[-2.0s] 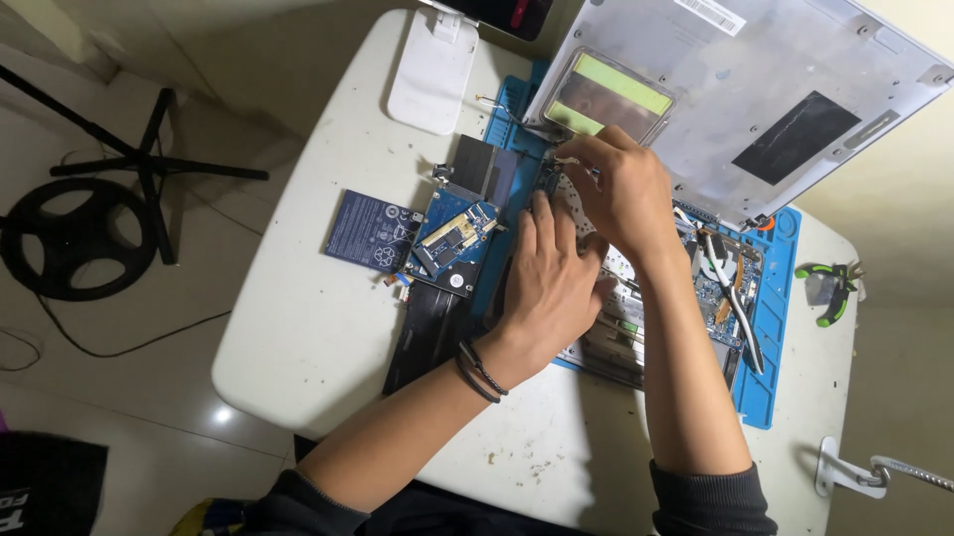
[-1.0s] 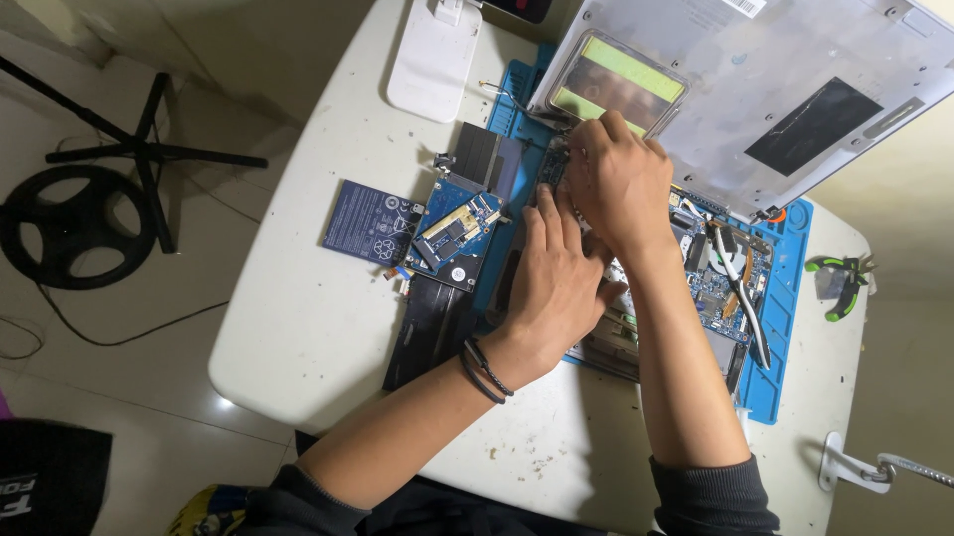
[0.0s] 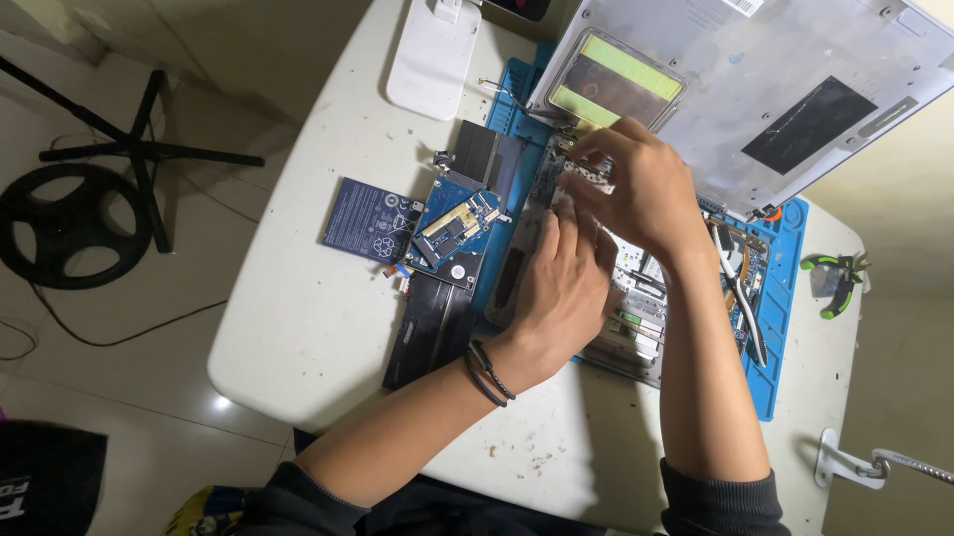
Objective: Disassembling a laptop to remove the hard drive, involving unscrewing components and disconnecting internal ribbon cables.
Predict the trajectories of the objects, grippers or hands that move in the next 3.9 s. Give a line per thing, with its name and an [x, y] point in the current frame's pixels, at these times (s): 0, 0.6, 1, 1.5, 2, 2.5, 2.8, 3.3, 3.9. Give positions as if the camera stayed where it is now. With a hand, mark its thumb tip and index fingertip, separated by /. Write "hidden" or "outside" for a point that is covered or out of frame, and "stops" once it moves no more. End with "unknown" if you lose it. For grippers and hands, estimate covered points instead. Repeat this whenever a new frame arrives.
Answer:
small blue circuit board: [559, 168] [548, 173] [570, 160] [661, 223] [648, 230] [657, 232] [650, 232] [648, 232] [509, 209]
left hand: [626, 295]/[598, 239] [630, 293]/[592, 243] [629, 291]/[598, 235] [627, 224]/[630, 228] [650, 230]/[645, 236] [663, 232]/[659, 233] [655, 229]/[654, 232] [652, 233]/[653, 230] [609, 269]/[633, 215]
right hand: [569, 181]/[574, 158] [534, 207]/[556, 150] [562, 191]/[585, 129] [636, 249]/[688, 192] [644, 260]/[703, 204] [653, 255]/[713, 214] [643, 263]/[706, 212] [639, 261]/[694, 211] [508, 253]/[517, 181]

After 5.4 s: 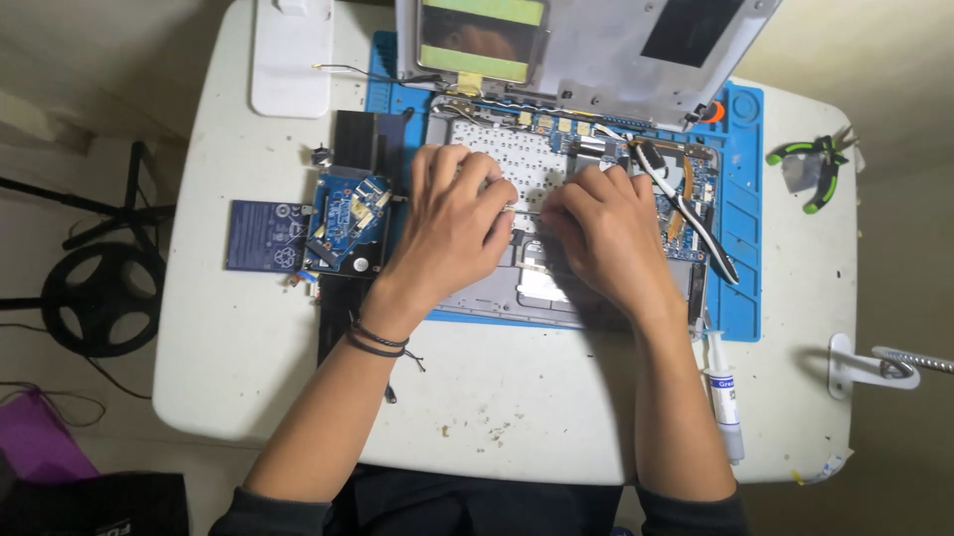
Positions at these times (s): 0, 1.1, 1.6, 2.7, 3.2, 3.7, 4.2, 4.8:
dark-handled screwdriver: [540, 213] [577, 202] [583, 208] [573, 224] [560, 224] [549, 212] [548, 226] [548, 226]
left hand: [506, 210]/[508, 205] [500, 122]/[520, 128] [492, 122]/[521, 124] [520, 116]/[523, 121] [514, 120]/[524, 114] [448, 134]/[463, 133] [445, 146]/[460, 146] [452, 150]/[472, 128]
right hand: [550, 218]/[551, 213] [601, 209]/[597, 206] [612, 218]/[607, 214] [603, 232]/[600, 231] [584, 231]/[581, 231] [571, 223]/[566, 218] [548, 167]/[543, 160] [523, 128]/[513, 123]

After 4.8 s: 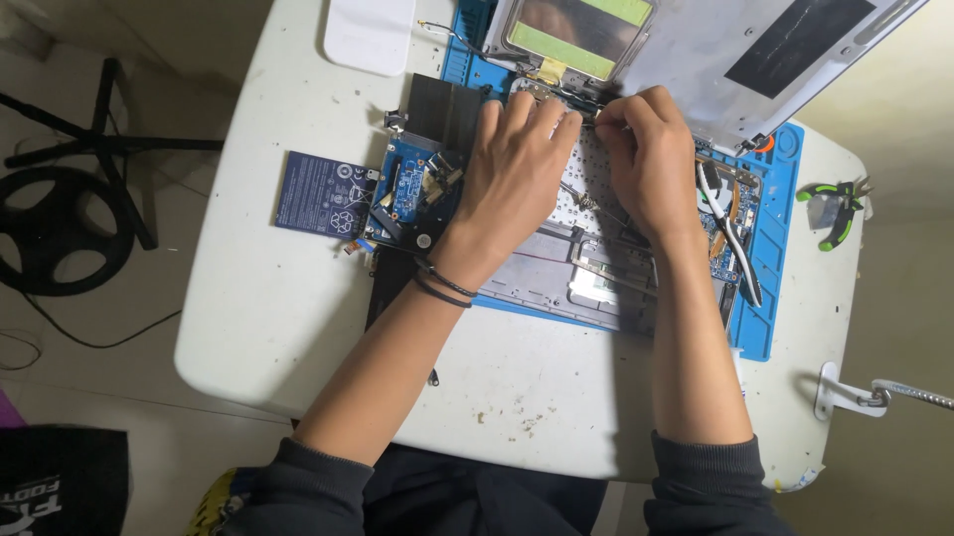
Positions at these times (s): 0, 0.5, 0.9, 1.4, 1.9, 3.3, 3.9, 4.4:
thin gray cable with connector: hidden hidden hidden hidden [634, 122] [648, 107] [532, 145] [422, 181]
left hand: [539, 138]/[565, 119] [567, 130]/[584, 121] [590, 110]/[602, 125] [589, 112]/[610, 124] [614, 112]/[611, 128] [593, 166]/[589, 156] [560, 182]/[569, 180] [553, 207]/[574, 181]
right hand: [609, 128]/[602, 121] [644, 149]/[649, 127] [638, 158]/[650, 123] [635, 158]/[658, 119] [636, 157]/[654, 126] [655, 130]/[659, 109] [405, 172]/[407, 187] [640, 181]/[622, 179]

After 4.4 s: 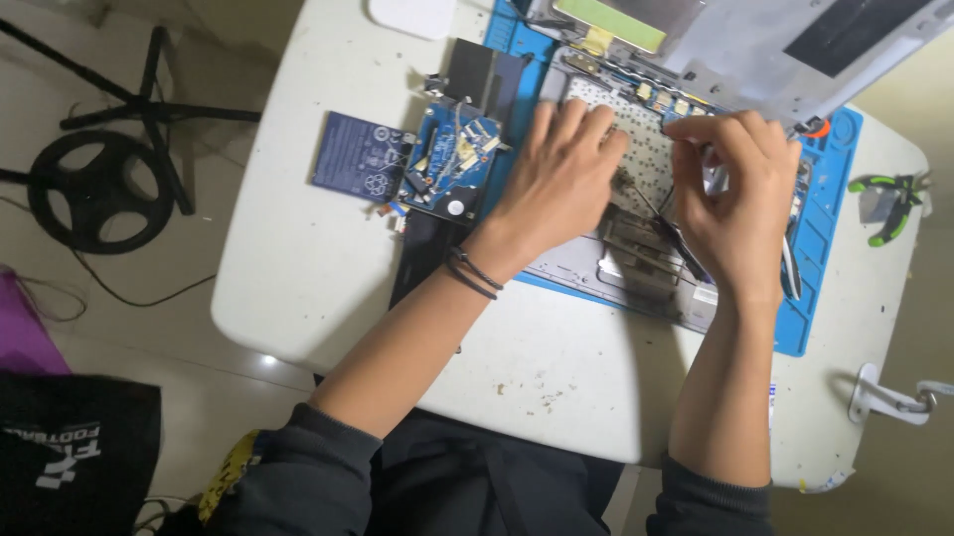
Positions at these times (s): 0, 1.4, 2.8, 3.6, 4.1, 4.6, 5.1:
dark-handled screwdriver: [657, 217] [657, 217] [809, 168] [822, 188] [760, 180] [662, 176] [618, 152]
black and white toothbrush: [789, 264] [839, 233] hidden hidden hidden [799, 260] [799, 260]
wide black ribbon cable with label: [684, 185] [684, 185] [684, 185] [668, 262] [667, 270] [666, 264] [649, 273]
left hand: [584, 176]/[608, 149] [633, 156]/[633, 164] [666, 188]/[683, 114] [654, 215]/[714, 232] [662, 226]/[707, 238] [656, 222]/[702, 234] [644, 236]/[665, 251]
right hand: [679, 145]/[661, 142] [849, 245]/[841, 242] [841, 194]/[820, 194] [850, 217]/[842, 197] [797, 207]/[784, 190] [699, 185]/[691, 173] [647, 155]/[642, 142]

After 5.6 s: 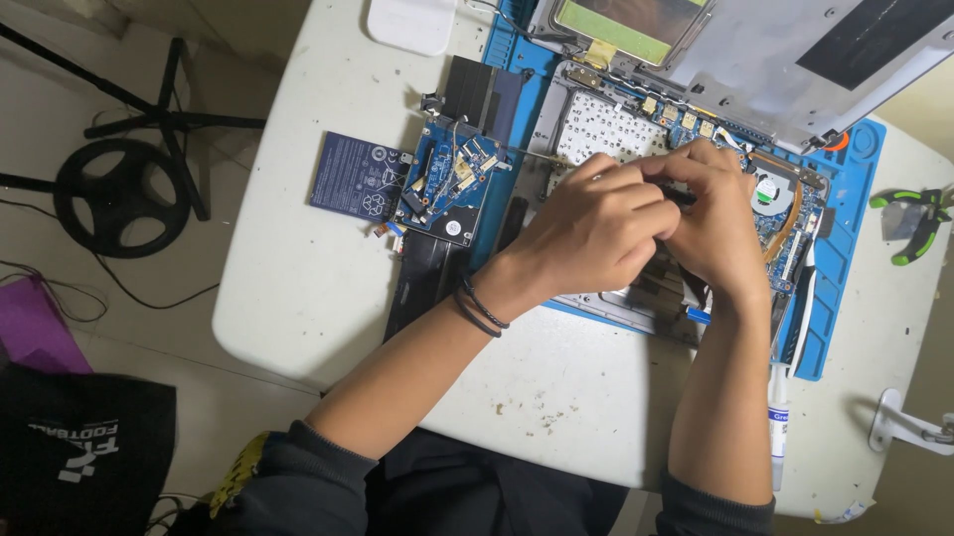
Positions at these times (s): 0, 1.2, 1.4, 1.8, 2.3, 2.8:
dark-handled screwdriver: [596, 170] [671, 193] [664, 191] [651, 192] [676, 200] [674, 196]
wide black ribbon cable with label: [687, 278] [716, 217] [717, 218] [711, 235] [701, 243] [704, 241]
left hand: [639, 224]/[658, 236] [626, 193]/[663, 180] [614, 178]/[650, 165] [609, 178]/[641, 172] [644, 180]/[670, 191] [634, 177]/[654, 174]
right hand: [632, 187]/[633, 174] [781, 228]/[782, 211] [746, 226]/[736, 211] [729, 222]/[713, 209] [708, 222]/[710, 202] [728, 213]/[718, 204]

